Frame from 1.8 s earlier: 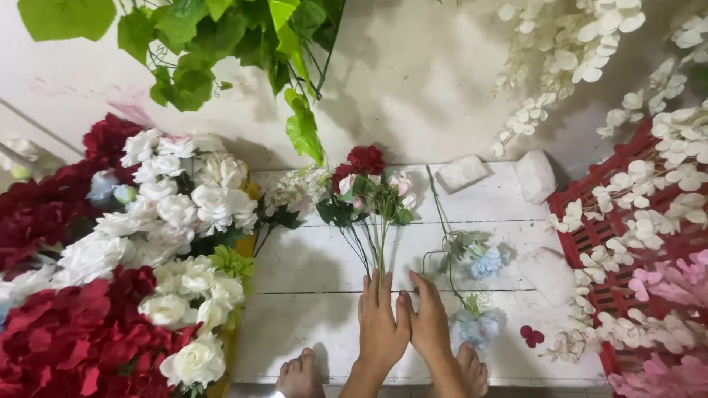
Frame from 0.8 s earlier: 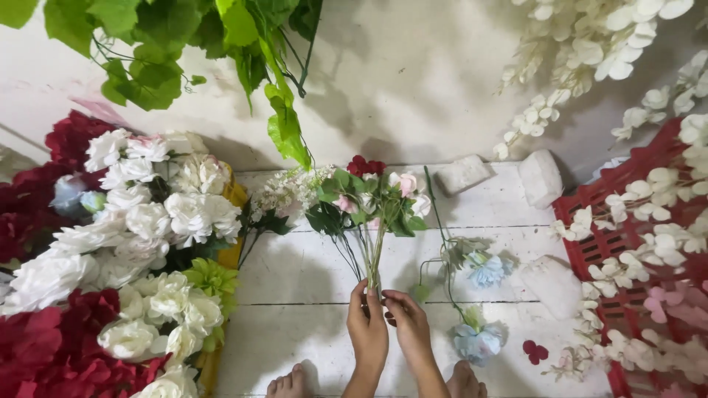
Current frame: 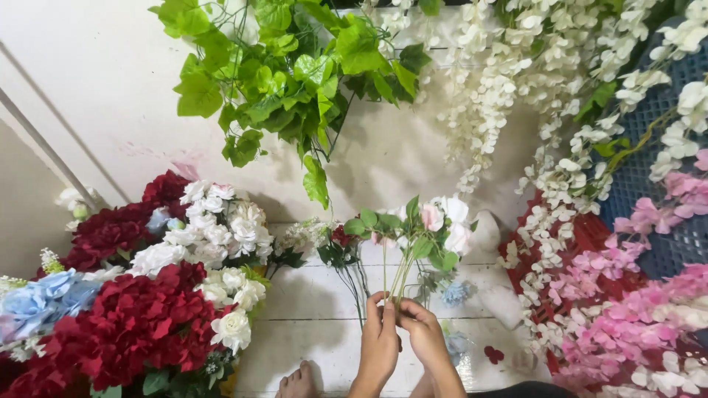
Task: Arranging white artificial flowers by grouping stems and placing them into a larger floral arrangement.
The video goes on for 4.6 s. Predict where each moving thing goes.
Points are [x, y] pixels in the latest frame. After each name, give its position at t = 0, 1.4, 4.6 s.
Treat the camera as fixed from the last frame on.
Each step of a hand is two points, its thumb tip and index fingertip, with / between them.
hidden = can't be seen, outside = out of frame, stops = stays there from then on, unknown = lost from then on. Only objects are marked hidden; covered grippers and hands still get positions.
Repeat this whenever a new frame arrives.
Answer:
white and pale pink rose bunch: [415, 241] [408, 273] [412, 276]
left hand: [388, 305]/[389, 297] [435, 320]/[419, 291] [426, 300]/[411, 275]
right hand: [397, 314]/[387, 310] [387, 313]/[385, 311] [423, 393]/outside

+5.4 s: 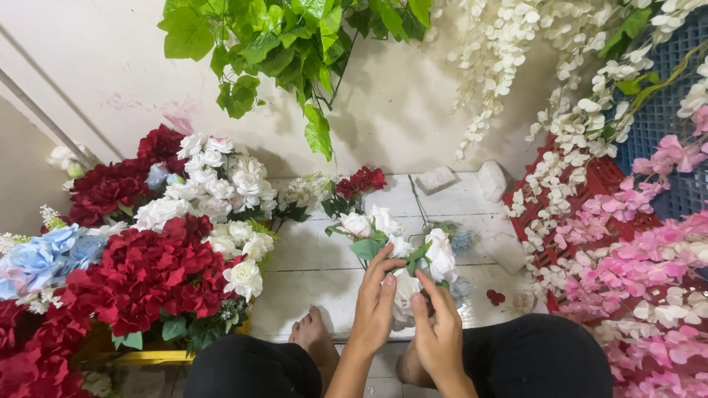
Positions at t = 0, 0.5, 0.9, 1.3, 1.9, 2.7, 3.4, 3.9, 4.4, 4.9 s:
white and pale pink rose bunch: [398, 254] [401, 255] [400, 250] [404, 247] [420, 266] [421, 256] [416, 249] [418, 250] [423, 252] [416, 258]
left hand: [392, 278]/[407, 265] [387, 295]/[402, 263] [391, 279]/[387, 270] [397, 289]/[380, 268] [388, 296]/[389, 277] [385, 285]/[383, 268] [383, 289]/[386, 266] [379, 290]/[386, 284] [377, 288]/[383, 278] [373, 290]/[379, 278]
right hand: [414, 299]/[417, 275] [409, 308]/[418, 284] [402, 311]/[406, 289] [396, 312]/[401, 286] [414, 325]/[402, 300] [406, 320]/[399, 290] [399, 313]/[395, 282] [397, 310]/[393, 279] [398, 312]/[393, 275] [453, 284]/[455, 252]

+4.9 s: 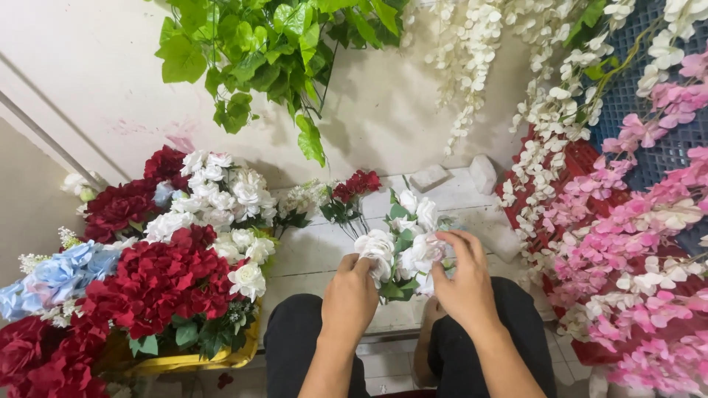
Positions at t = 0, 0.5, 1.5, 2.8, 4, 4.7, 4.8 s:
left hand: [366, 279]/[371, 268] [379, 272]/[381, 258] [400, 262]/[387, 263] [399, 273]/[405, 264] [401, 280]/[394, 258] [394, 277]/[384, 261] [388, 275]/[377, 261]
right hand: [438, 267]/[437, 236] [422, 274]/[425, 238] [409, 271]/[415, 246] [413, 264]/[415, 244] [410, 266]/[414, 244] [410, 277]/[401, 256] [414, 272]/[408, 251]

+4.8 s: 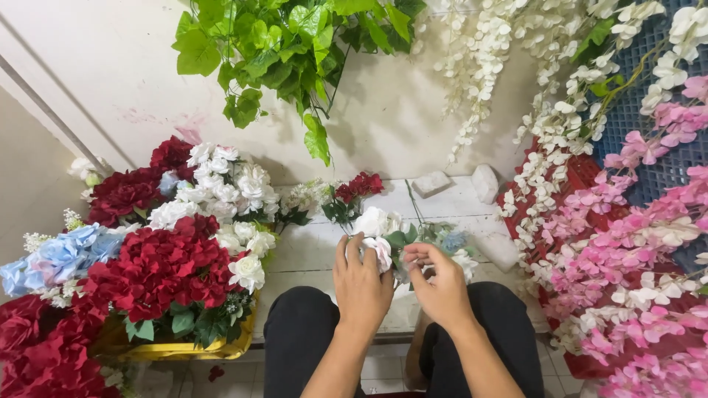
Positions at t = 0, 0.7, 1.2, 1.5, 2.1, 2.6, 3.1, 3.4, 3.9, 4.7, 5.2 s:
white and pale pink rose bunch: [396, 245] [392, 245] [392, 246] [413, 229] [468, 219] [443, 208] [412, 219] [408, 220] [396, 225] [411, 232] [422, 238]
left hand: [386, 272]/[376, 257] [392, 266]/[386, 261] [400, 260]/[382, 232] [363, 256]/[350, 238] [394, 262]/[391, 255] [398, 255]/[390, 244] [408, 266]/[407, 261] [404, 272]/[405, 263] [389, 270]/[388, 266] [402, 285]/[406, 281] [408, 289]/[412, 287]
right hand: [412, 270]/[407, 249] [394, 280]/[398, 257] [400, 264]/[410, 251] [429, 245]/[436, 229] [448, 234]/[453, 218] [430, 241]/[423, 227] [417, 249]/[399, 250] [417, 251]/[416, 255] [433, 247]/[434, 237] [450, 236]/[439, 227] [455, 233]/[444, 228]

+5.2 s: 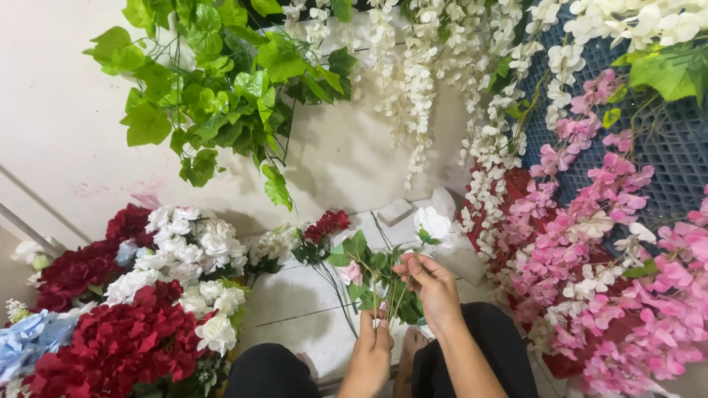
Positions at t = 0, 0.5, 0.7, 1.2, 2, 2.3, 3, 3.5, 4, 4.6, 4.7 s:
white and pale pink rose bunch: [385, 271] [386, 273] [388, 272] [338, 267] [353, 262] [365, 255] [374, 265] [396, 271] [402, 261] [391, 269] [395, 269]
left hand: [382, 323]/[386, 321] [385, 327]/[390, 324] [387, 325]/[392, 322] [348, 315]/[348, 307] [374, 327]/[359, 305] [373, 322]/[368, 305] [382, 322]/[377, 311] [372, 310]/[401, 317] [392, 322]/[408, 345] [388, 325]/[402, 346] [387, 325]/[401, 349]
right hand: [412, 261]/[402, 258] [410, 262]/[402, 256] [410, 260]/[402, 253] [412, 268]/[406, 265] [377, 279]/[379, 272] [400, 276]/[400, 278] [403, 268]/[394, 269] [407, 270]/[396, 261] [399, 271]/[391, 260] [392, 270]/[385, 263] [394, 270]/[385, 263]

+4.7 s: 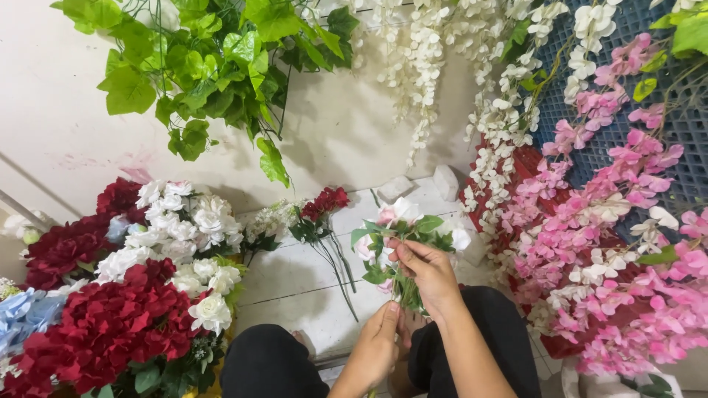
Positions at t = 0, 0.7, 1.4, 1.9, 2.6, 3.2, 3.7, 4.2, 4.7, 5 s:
white and pale pink rose bunch: [400, 250] [410, 246] [392, 252] [394, 249] [393, 241] [376, 238] [372, 247] [368, 249] [403, 255] [392, 253]
left hand: [391, 306]/[404, 331] [402, 305]/[415, 325] [401, 313]/[408, 324] [406, 312]/[413, 325] [393, 301]/[406, 317] [379, 297]/[394, 297] [382, 300]/[395, 308] [375, 292]/[391, 312] [393, 293]/[411, 337] [382, 290]/[394, 333]
right hand: [399, 251]/[391, 243] [408, 250]/[406, 240] [402, 251]/[396, 248] [405, 247]/[402, 244] [409, 246]/[397, 247] [418, 247]/[415, 251] [409, 256]/[408, 267] [417, 252]/[401, 246] [423, 269]/[399, 254] [412, 260]/[402, 258]

